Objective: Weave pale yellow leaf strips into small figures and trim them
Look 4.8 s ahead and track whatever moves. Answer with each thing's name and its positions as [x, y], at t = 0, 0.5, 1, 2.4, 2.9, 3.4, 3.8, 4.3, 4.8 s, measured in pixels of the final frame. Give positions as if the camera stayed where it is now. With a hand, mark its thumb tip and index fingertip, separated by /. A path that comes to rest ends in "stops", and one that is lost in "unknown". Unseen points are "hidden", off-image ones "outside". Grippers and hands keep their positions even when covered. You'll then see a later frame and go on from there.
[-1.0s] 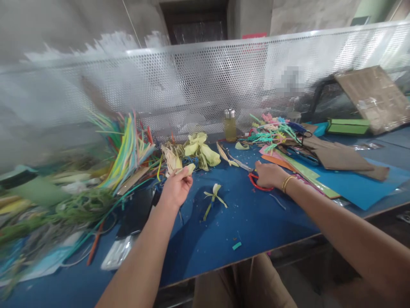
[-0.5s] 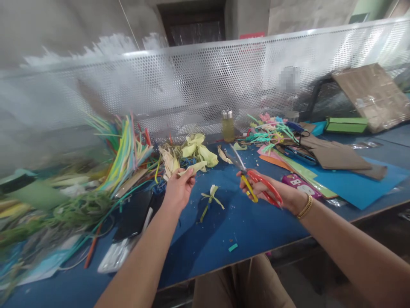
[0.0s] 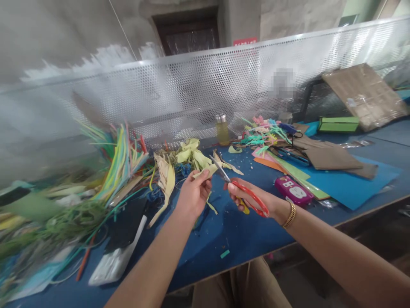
scissors with red and yellow handles: [233, 185] [239, 177] stops
pale yellow leaf strip: [208, 171] [209, 170] [198, 183] [192, 179] [192, 178] [194, 181] [193, 183] [189, 185] [197, 179]
left hand: [210, 172]/[201, 174] [213, 171]/[203, 174] [202, 188]/[195, 179] [193, 182]/[191, 180] [195, 183]/[191, 183] [196, 183]/[188, 178] [195, 183]/[193, 181] [192, 184]/[191, 182] [196, 182]/[196, 183]
right hand: [227, 186]/[231, 194] [232, 175]/[236, 184] [241, 183]/[248, 178] [195, 182]/[195, 181] [196, 181]/[199, 182] [197, 183]/[203, 181] [198, 186]/[202, 180] [195, 185]/[194, 186] [200, 184]/[203, 187]

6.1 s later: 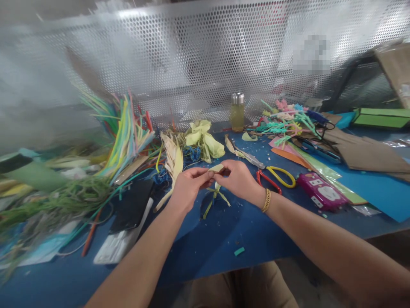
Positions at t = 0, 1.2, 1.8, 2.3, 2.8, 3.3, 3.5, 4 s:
pale yellow leaf strip: [216, 169] [206, 171] [212, 168] [211, 169] [214, 175] [213, 172] [212, 171] [209, 172]
left hand: [216, 172]/[212, 173] [210, 175]/[203, 173] [213, 172]/[210, 174] [214, 173]/[208, 174] [212, 176]/[209, 174] [212, 173]/[204, 168] [211, 173]/[204, 168] [215, 175]/[210, 171]
right hand: [216, 177]/[223, 179] [212, 180]/[211, 172] [216, 172]/[216, 174] [214, 173]/[216, 168] [217, 174]/[215, 173] [220, 173]/[214, 168] [215, 176]/[211, 167] [212, 172]/[215, 170]

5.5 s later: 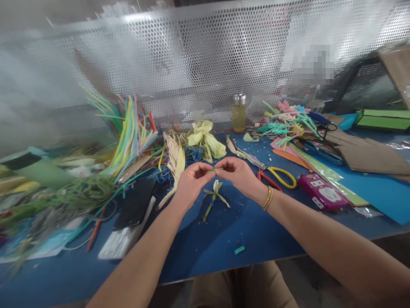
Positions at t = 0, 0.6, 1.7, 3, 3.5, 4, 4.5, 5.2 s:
left hand: [216, 174]/[212, 171] [220, 178]/[215, 170] [218, 177]/[216, 177] [210, 169]/[205, 170] [214, 170]/[212, 169] [209, 173]/[204, 171] stops
right hand: [215, 173]/[217, 169] [220, 164]/[222, 167] [222, 158]/[227, 161] [217, 170]/[217, 172] [216, 172]/[219, 175] [212, 177]/[210, 171] [211, 176]/[209, 174] [211, 175]/[209, 176]

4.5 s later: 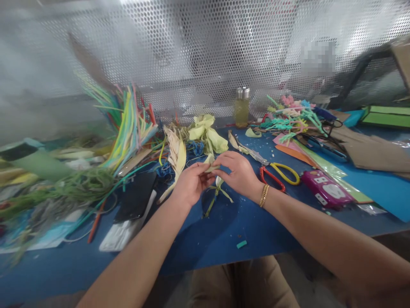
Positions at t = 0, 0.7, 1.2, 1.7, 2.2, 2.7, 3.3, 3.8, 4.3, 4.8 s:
pale yellow leaf strip: [210, 163] [211, 163] [218, 162] [220, 166] [218, 166] [218, 164] [212, 163] [211, 165] [214, 161] [211, 160]
left hand: [210, 166]/[207, 167] [213, 165]/[207, 167] [217, 165]/[215, 167] [221, 168]/[218, 165] [218, 166]/[214, 167] [218, 165]/[210, 164] [212, 164]/[208, 166] [211, 166]/[205, 168] [214, 166]/[207, 167] [211, 162]/[206, 163]
right hand: [214, 170]/[212, 168] [214, 169]/[212, 171] [219, 167]/[222, 170] [220, 167]/[223, 159] [216, 168]/[218, 164] [217, 165]/[221, 165] [225, 154]/[226, 158] [216, 172]/[218, 165] [217, 168]/[218, 166] [223, 161]/[224, 154]

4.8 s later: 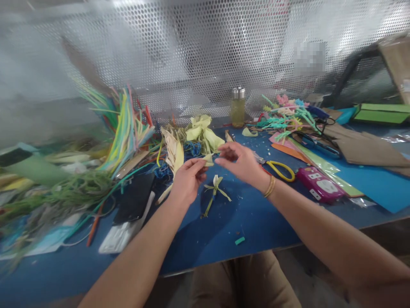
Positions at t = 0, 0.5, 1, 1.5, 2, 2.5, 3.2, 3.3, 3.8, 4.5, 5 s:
scissors with red and yellow handles: [265, 162] [263, 164] [276, 153] [240, 188] [237, 186] [237, 185] [245, 173] [256, 162] [246, 154] [263, 161] [263, 161]
left hand: [208, 162]/[203, 163] [206, 162]/[200, 162] [204, 161]/[194, 163] [203, 161]/[192, 159] [206, 161]/[196, 161] [208, 162]/[196, 162] [208, 163]/[200, 160] [207, 162]/[201, 160] [207, 162]/[202, 162] [216, 166]/[213, 162] [214, 164]/[212, 163]
right hand: [220, 160]/[221, 153] [270, 174]/[270, 165] [273, 171]/[267, 161] [237, 202]/[237, 186] [231, 197]/[230, 180] [230, 197]/[229, 182] [238, 180]/[242, 171] [249, 169]/[257, 161] [239, 167]/[244, 159] [212, 163]/[215, 164] [213, 165]/[213, 163]

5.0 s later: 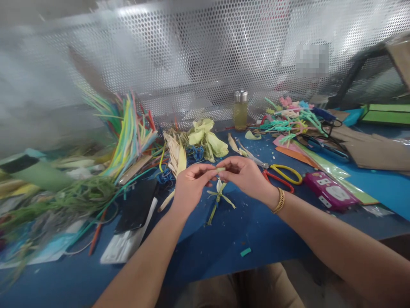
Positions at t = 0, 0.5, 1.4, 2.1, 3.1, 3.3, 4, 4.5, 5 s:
left hand: [218, 171]/[216, 170] [219, 171]/[217, 172] [216, 170]/[213, 176] [216, 168]/[213, 179] [221, 175]/[218, 171] [219, 174]/[217, 171] [220, 174]/[214, 173] [220, 176]/[216, 174] [221, 175]/[219, 174]
right hand: [217, 173]/[217, 170] [219, 172]/[219, 173] [224, 163]/[223, 171] [217, 172]/[223, 178] [220, 165]/[223, 176] [218, 173]/[218, 171] [220, 170]/[221, 172] [222, 170]/[223, 171] [223, 167]/[224, 169]

